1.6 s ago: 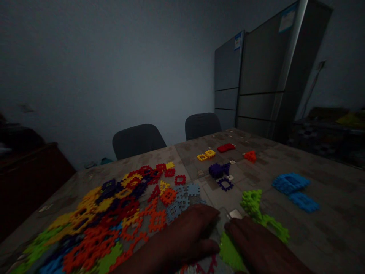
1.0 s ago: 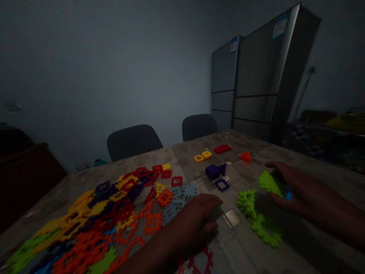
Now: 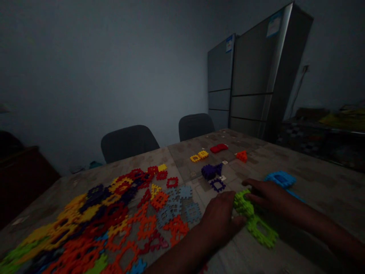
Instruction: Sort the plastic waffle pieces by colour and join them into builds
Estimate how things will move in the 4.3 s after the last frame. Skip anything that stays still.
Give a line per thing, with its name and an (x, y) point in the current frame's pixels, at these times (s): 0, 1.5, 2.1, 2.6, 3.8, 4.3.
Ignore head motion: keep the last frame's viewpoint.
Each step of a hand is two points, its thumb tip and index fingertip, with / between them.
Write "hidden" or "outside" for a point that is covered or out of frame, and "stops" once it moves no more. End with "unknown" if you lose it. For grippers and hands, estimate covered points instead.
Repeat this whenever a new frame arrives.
left hand: (245, 222)/(243, 203) (240, 218)/(244, 204) (236, 219)/(241, 203) (240, 219)/(243, 205) (248, 207)/(246, 190) (240, 203)/(237, 189)
right hand: (244, 194)/(238, 186) (255, 197)/(241, 180) (250, 199)/(238, 183) (252, 206)/(240, 183) (251, 193)/(239, 185) (255, 192)/(241, 182)

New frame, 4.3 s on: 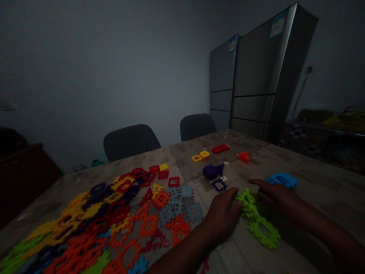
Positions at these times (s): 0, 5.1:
left hand: (242, 204)/(239, 190) (153, 247)/(162, 228)
right hand: (257, 193)/(243, 183) (265, 211)/(246, 189)

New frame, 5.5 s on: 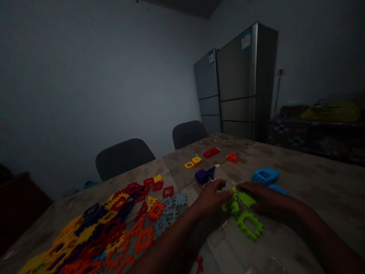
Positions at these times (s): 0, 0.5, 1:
left hand: (234, 193)/(229, 185) (245, 201)/(240, 199) (245, 199)/(241, 197)
right hand: (254, 208)/(235, 188) (239, 198)/(231, 190) (240, 196)/(232, 189)

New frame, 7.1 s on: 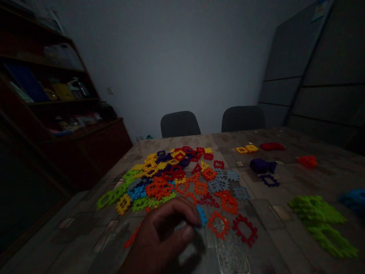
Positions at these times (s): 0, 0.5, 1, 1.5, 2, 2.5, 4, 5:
blue square waffle piece: (200, 216) (200, 216) (200, 216) (200, 216) (198, 217) (202, 220) (220, 235) (219, 233)
blue square waffle piece: hidden hidden hidden hidden (164, 227) (169, 225) (201, 269) (201, 273)
yellow open waffle piece: (123, 204) (123, 204) (123, 210) (122, 216) stops
left hand: (189, 215)/(191, 218) (173, 220)/(183, 208) (142, 193)/(142, 182) (166, 215)/(168, 192) (158, 213)/(161, 209) (160, 234)/(170, 202) outside/(201, 246) outside/(205, 255)

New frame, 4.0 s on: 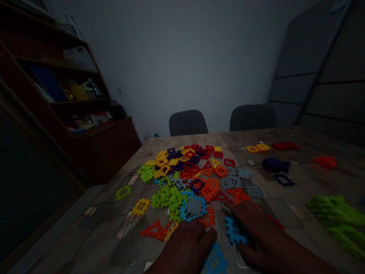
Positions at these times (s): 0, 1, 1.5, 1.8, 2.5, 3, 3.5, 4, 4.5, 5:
blue square waffle piece: (234, 230) (233, 228) (233, 228) (232, 229) (221, 259) (218, 255) stops
blue square waffle piece: (193, 207) (193, 207) (193, 207) (193, 207) (193, 207) (193, 207) (198, 205) (197, 206) (196, 213) (224, 225)
left hand: outside/(215, 239) outside/(220, 247) (212, 265)/(216, 249) (208, 265)/(213, 239) (177, 202)/(184, 195) (176, 210)/(182, 186) (187, 217)/(197, 203) (164, 203)/(180, 191) (188, 240)/(196, 213) (183, 215)/(186, 216)
right hand: (245, 245)/(223, 205) (243, 241)/(223, 202) (242, 246)/(222, 204) (239, 245)/(221, 204) (224, 254)/(202, 233) outside/(201, 225) (227, 237)/(215, 229) (228, 230)/(216, 223) (202, 217)/(190, 194) (242, 230)/(214, 212)

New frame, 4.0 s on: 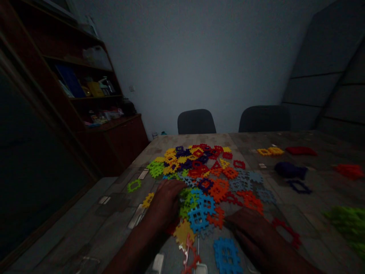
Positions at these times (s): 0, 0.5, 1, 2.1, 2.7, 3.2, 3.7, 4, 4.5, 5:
blue square waffle piece: (206, 205) (204, 212) (233, 226) (226, 257) (225, 254) hidden hidden hidden hidden hidden
blue square waffle piece: (198, 220) (199, 222) (195, 220) (195, 228) (199, 226) (221, 249) (217, 259) (218, 262) (225, 262) (227, 255)
left hand: (173, 199)/(189, 189) (197, 237)/(204, 211) (191, 212)/(195, 213) (186, 235)/(210, 221) (195, 240)/(209, 201) (216, 269)/(230, 218) (200, 257)/(231, 230) (204, 260)/(239, 243) (211, 270)/(239, 254) (215, 251)/(225, 215)
right hand: (238, 232)/(224, 223) (210, 216)/(199, 192) (252, 234)/(223, 212) (224, 265)/(214, 223) (237, 273)/(215, 217) (245, 224)/(231, 200) (245, 221)/(230, 201) (245, 220)/(231, 204) (244, 220)/(231, 205) (243, 221)/(230, 209)

